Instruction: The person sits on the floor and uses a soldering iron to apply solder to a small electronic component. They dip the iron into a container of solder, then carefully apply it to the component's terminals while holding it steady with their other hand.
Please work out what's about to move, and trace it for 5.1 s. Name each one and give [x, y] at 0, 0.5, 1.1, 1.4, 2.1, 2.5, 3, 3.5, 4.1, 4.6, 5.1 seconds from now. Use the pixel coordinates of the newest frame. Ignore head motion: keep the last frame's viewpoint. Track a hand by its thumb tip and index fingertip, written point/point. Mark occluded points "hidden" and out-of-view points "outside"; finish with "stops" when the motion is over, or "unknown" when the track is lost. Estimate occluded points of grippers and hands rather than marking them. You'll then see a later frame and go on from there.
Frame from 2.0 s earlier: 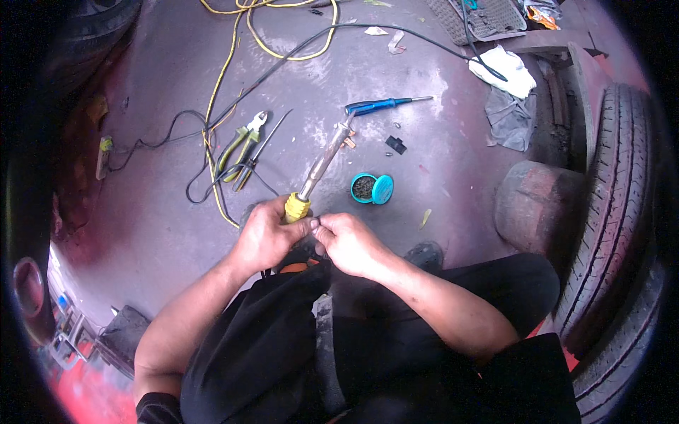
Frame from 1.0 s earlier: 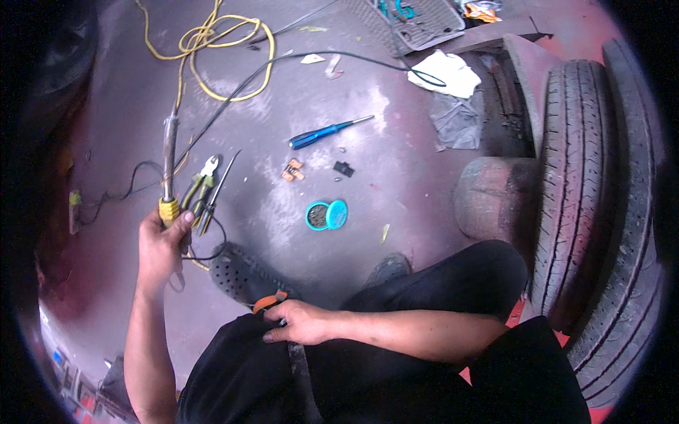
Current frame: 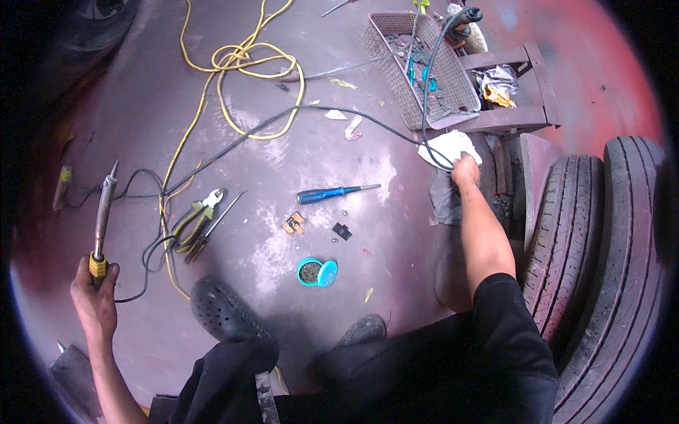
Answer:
yellow-handled soldering iron: [99, 258] [107, 216] [140, 222] [190, 238] [199, 241] [194, 250] [201, 247] [155, 206] [378, 202] [318, 233] [275, 281]
solder wire: hidden hidden hidden hidden hidden hidden [331, 268] [327, 269] [353, 246] [309, 278] hidden
white cloth: [450, 149] [452, 156] [447, 165] stops
teal round lid: [328, 273] [328, 273] [328, 273] [328, 273] [349, 260] stops
left hand: [111, 266]/[100, 272] [123, 228]/[114, 236] [162, 237]/[145, 237] [204, 259]/[193, 249] [215, 262]/[202, 260] [204, 268]/[194, 266] [212, 267]/[197, 261] [168, 237]/[154, 209] [261, 321]/[245, 287] [180, 294]/[171, 257] [223, 117]/[224, 74]
right hand: [456, 157]/[463, 152] [465, 161]/[469, 175] [446, 193]/[462, 194] [336, 287]/[348, 270] [352, 274]/[362, 240] [336, 277]/[336, 245] [335, 276]/[339, 273] [329, 277]/[336, 269] [381, 202]/[370, 203] [309, 239]/[308, 244] [270, 303]/[274, 294]

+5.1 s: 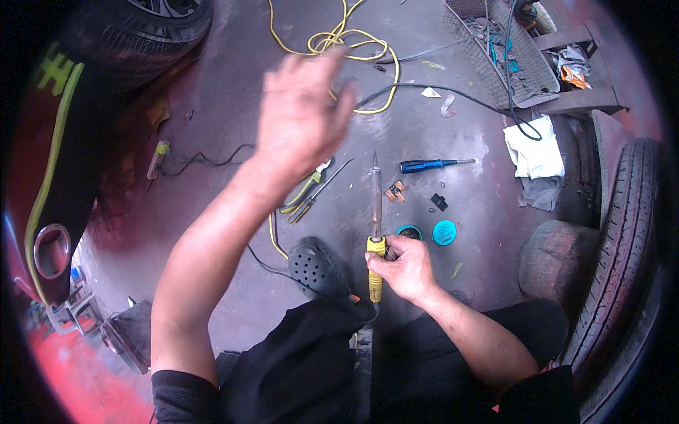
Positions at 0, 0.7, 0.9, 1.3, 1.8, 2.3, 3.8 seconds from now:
yellow-handled soldering iron: [377, 240] [350, 246] [352, 244] [367, 218] [293, 175] [307, 184] [325, 200]
left hand: [343, 86]/[342, 52] [370, 128]/[367, 98] [303, 82]/[290, 71] [362, 248]/[361, 227] [305, 204]/[304, 198] [318, 211]/[315, 209] [328, 228]/[322, 221]
right hand: [369, 259]/[373, 253] [351, 265]/[362, 255] [351, 266]/[359, 258] [361, 233]/[362, 230] [341, 353]/[351, 302] [333, 373]/[323, 332] [446, 173]/[442, 169]

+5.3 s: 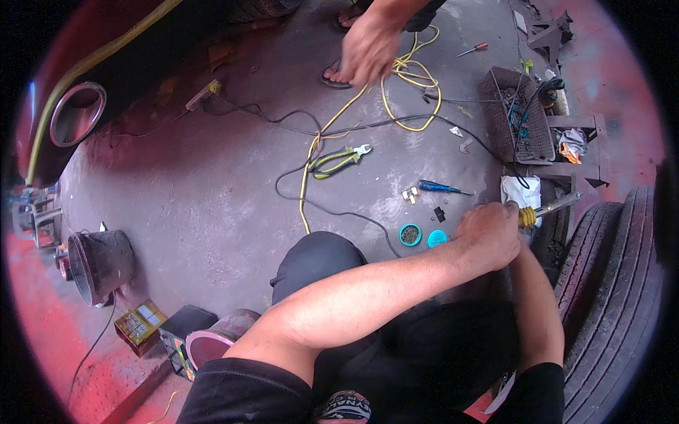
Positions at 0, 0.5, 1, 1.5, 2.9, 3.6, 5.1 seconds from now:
yellow-handled soldering iron: [533, 214] [524, 185] [419, 169] [423, 155] [385, 132] [384, 138] [393, 144]
teal flux tin: [410, 234] [410, 234] [410, 234] [408, 234] [391, 221] stops
small black plastic housing: [439, 214] [439, 214] [439, 214] [439, 214] [439, 214] [420, 217] hidden
left hand: [508, 233]/[502, 220] [506, 204]/[497, 192] [412, 190]/[397, 183] [414, 178]/[398, 173] [381, 160]/[361, 152] [379, 164]/[359, 152] [390, 174]/[378, 159]
right hand: [480, 230]/[477, 226] [479, 218]/[479, 208] [438, 210]/[438, 192] [412, 250]/[405, 222] [441, 223]/[449, 218] [425, 227]/[431, 216] [401, 182]/[401, 182]

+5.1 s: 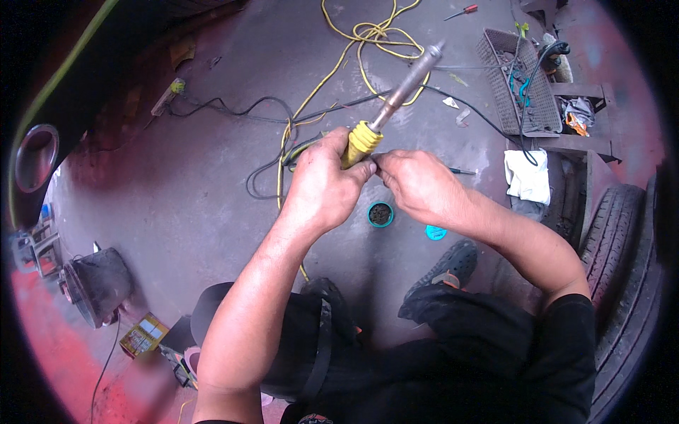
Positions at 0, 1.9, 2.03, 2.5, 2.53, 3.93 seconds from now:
yellow-handled soldering iron: [371, 128] [405, 112] [365, 139] [344, 174] [344, 179] [344, 236]
solder wire: hidden [417, 161] [425, 166] [443, 178] [442, 179] [420, 200]
left hand: [369, 166]/[354, 149] [398, 159]/[381, 143] [357, 178]/[342, 162] [349, 193]/[319, 189] [348, 198]/[318, 193] [342, 251]/[322, 247]
right hand: [386, 174]/[387, 172] [426, 160]/[420, 173] [446, 151]/[437, 161] [449, 182]/[443, 185] [448, 182]/[442, 186] [427, 200]/[427, 207]

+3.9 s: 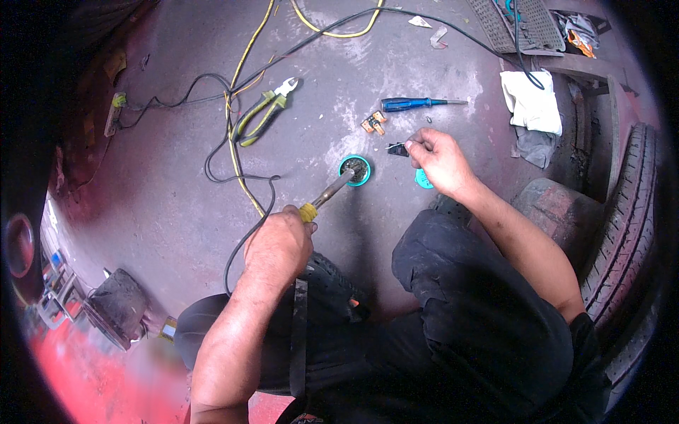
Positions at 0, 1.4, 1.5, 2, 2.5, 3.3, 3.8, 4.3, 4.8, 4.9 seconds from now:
yellow-handled soldering iron: [313, 208] [322, 198] [327, 194] [251, 147] [256, 152] [260, 152] [262, 151] [263, 152] [266, 158] [266, 160]
solder wire: [401, 145] hidden hidden [382, 171] hidden hidden hidden [376, 166] hidden hidden
left hand: [312, 226]/[292, 225] [330, 222]/[305, 221] [332, 219]/[306, 218] [278, 165]/[273, 181] [281, 173]/[272, 188] [282, 177]/[270, 188] [281, 178]/[269, 190] [282, 178]/[269, 193] [281, 185]/[267, 198] [282, 188]/[268, 199]
right hand: [409, 145]/[411, 152] [478, 61]/[482, 74] [471, 72]/[468, 81] [391, 171]/[389, 164] [377, 182]/[379, 176] [377, 183]/[374, 173] [380, 184]/[378, 176] [382, 170]/[383, 170] [388, 178]/[393, 173] [396, 159]/[399, 156]

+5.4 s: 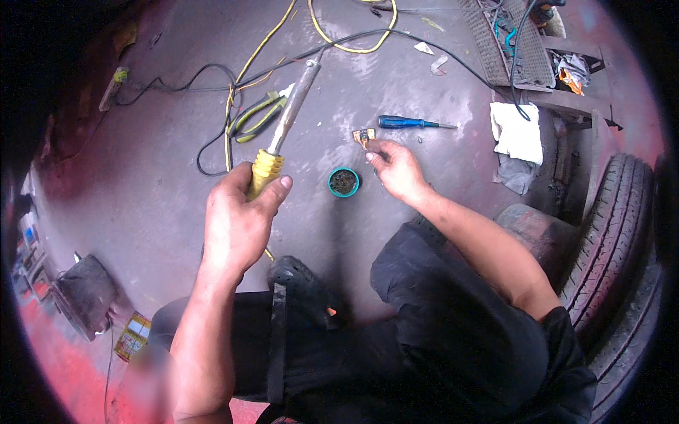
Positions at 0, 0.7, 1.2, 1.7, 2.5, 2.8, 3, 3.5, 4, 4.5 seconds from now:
yellow-handled soldering iron: [272, 154] [271, 153] [281, 163] [123, 110] [222, 127] [272, 135] [270, 134] [260, 126] [261, 127] [274, 141]
solder wire: hidden hidden [392, 140] hidden hidden [375, 150] [375, 152] [355, 202] [362, 199] [364, 196]
blue-handled screwdriver: [410, 123] [408, 107] [413, 93] stops
left hand: [283, 181]/[265, 195] [283, 179]/[265, 193] [280, 194]/[265, 192] [137, 124]/[174, 103] [242, 159]/[233, 165] [267, 170]/[254, 169] [270, 170]/[258, 170] [265, 163]/[255, 167] [265, 167]/[252, 166] [272, 180]/[258, 184]
right hand: [372, 155]/[373, 147] [402, 112]/[404, 110] [400, 143]/[398, 137] [379, 137]/[371, 135] [356, 175]/[353, 175] [383, 153]/[379, 151] [383, 154]/[379, 150] [369, 201]/[369, 188] [375, 203]/[378, 195] [375, 201]/[378, 193]

